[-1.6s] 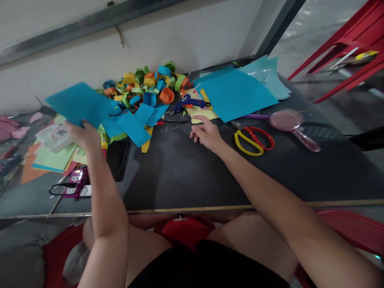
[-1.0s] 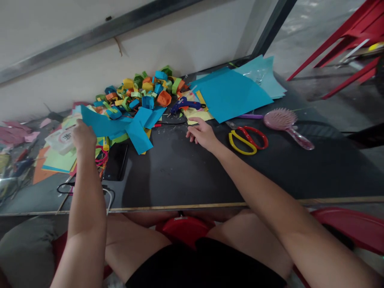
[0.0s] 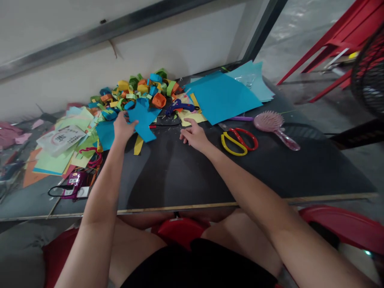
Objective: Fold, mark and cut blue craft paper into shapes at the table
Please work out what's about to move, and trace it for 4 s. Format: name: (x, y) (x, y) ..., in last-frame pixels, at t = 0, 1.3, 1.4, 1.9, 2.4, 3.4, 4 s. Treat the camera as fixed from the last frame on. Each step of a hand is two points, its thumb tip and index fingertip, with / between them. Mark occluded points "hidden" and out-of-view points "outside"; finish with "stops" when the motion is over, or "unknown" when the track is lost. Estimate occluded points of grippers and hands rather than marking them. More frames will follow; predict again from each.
stack of blue paper squares: (108, 134) (108, 134) (108, 134) (120, 95) (117, 109) (112, 134) (124, 120)
blue paper strip: (143, 128) (145, 115) (146, 115) hidden hidden (149, 123) hidden
left hand: (135, 122)/(127, 114) (142, 127)/(144, 123) (140, 126)/(143, 124) (107, 103)/(106, 104) unknown
right hand: (180, 131)/(182, 120) (181, 132)/(178, 126) stops

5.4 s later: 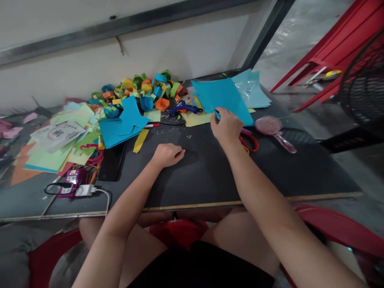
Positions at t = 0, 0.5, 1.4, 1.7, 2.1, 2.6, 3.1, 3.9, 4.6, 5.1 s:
stack of blue paper squares: (115, 131) (115, 131) (115, 131) (115, 131) (115, 131) (115, 131) (115, 131) (113, 125) (107, 112) (153, 118)
creased green paper strip: hidden hidden hidden hidden hidden hidden hidden hidden (109, 122) (141, 124)
blue paper strip: (137, 120) (137, 120) (137, 120) (137, 120) (137, 120) (137, 120) (137, 120) (138, 123) (128, 123) (128, 123)
left hand: (183, 149)/(177, 156) (184, 150)/(177, 156) (182, 149)/(176, 155) (182, 149)/(176, 154) (182, 148)/(175, 154) (181, 148)/(175, 154) (135, 133)/(134, 120) (138, 132)/(128, 117) (100, 127)/(109, 128) (152, 129)/(146, 131)
right hand: (216, 114)/(216, 108) (206, 122)/(212, 111) (199, 125)/(195, 123) (196, 126)/(193, 125) (198, 130)/(197, 131) (197, 127)/(197, 128) (196, 128)/(198, 128) (194, 130)/(192, 127) (195, 131)/(191, 128) (160, 148)/(168, 125)

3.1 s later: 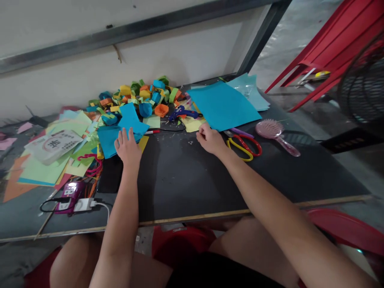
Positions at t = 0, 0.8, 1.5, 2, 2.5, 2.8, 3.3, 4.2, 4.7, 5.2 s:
stack of blue paper squares: (110, 140) (113, 134) (107, 120) (154, 125) (119, 129) (120, 130) (120, 131) (120, 131) (114, 130) (102, 135)
creased green paper strip: hidden hidden (110, 132) (137, 132) (177, 132) (198, 139) (191, 150) (181, 149) (176, 158) (176, 158)
blue paper strip: (137, 126) (139, 131) (129, 131) (129, 131) hidden hidden hidden hidden hidden hidden
left hand: (136, 141)/(134, 128) (139, 140)/(129, 125) (100, 136)/(109, 137) (155, 137)/(148, 139) (114, 134)/(105, 135) (139, 136)/(123, 129) (172, 149)/(174, 149) (157, 140)/(158, 136) (142, 141)/(135, 134) (131, 141)/(123, 137)
right hand: (198, 134)/(200, 134) (197, 136)/(194, 133) (197, 137)/(193, 134) (163, 158)/(170, 132) (177, 142)/(178, 132) (198, 129)/(192, 134) (179, 141)/(183, 142) (181, 142)/(185, 133) (183, 141)/(184, 134) (183, 142)/(182, 139)

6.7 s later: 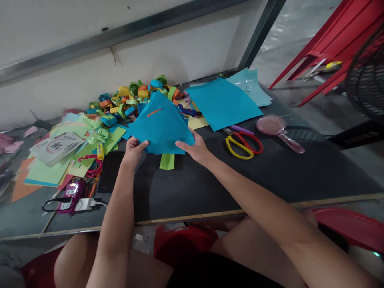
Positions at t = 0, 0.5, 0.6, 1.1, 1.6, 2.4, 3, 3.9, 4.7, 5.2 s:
stack of blue paper squares: (161, 126) (158, 133) (164, 136) (168, 138) (176, 133) (174, 137) (171, 141) (171, 144) (174, 140) (174, 136)
blue paper strip: hidden hidden (146, 110) (141, 108) (148, 129) stops
thin orange paper scrap: (154, 112) (159, 127) (196, 147) (203, 144) (211, 141) (203, 131) hidden hidden hidden hidden
left hand: (147, 141)/(144, 137) (149, 137)/(144, 132) (152, 137)/(145, 130) (155, 137)/(153, 131) (157, 137)/(154, 133) (162, 140)/(161, 136) (160, 140)/(159, 135) (162, 140)/(160, 138) (168, 144)/(163, 142) (165, 142)/(156, 133)

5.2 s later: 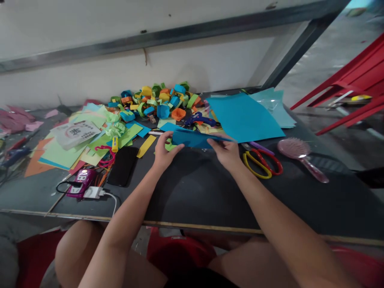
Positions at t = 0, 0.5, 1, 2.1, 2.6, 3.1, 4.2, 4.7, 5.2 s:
flat green paper strip: (130, 134) (130, 134) (130, 134) (130, 134) (130, 134) (130, 134) (134, 127) (143, 139) (141, 142)
blue paper strip: (142, 130) (142, 130) (142, 130) (142, 130) (142, 130) (142, 130) (142, 130) (135, 129) (125, 123)
left hand: (182, 144)/(174, 134) (181, 143)/(175, 135) (179, 140)/(176, 131) (177, 139)/(174, 134) (170, 135)/(166, 145) (178, 144)/(178, 139) (132, 130)/(126, 124) (129, 137)/(128, 129) (129, 133)/(125, 125)
right hand: (204, 140)/(206, 143) (199, 146)/(201, 141) (204, 140)/(201, 133) (201, 140)/(199, 139) (205, 137)/(200, 138) (208, 137)/(204, 135) (198, 143)/(198, 139) (197, 145)/(197, 140) unknown

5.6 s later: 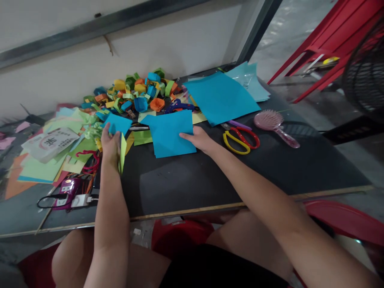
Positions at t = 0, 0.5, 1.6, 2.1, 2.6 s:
flat green paper strip: (122, 154) (141, 162) stops
blue paper strip: (118, 123) (121, 126) (114, 130) (119, 125) (102, 126)
small blue paper piece: (126, 128) (131, 130) (135, 128) (132, 127) (130, 127)
left hand: (120, 130)/(110, 122) (121, 136)/(122, 128) (133, 137)/(125, 132) (119, 127)/(116, 137) (98, 127)/(107, 126)

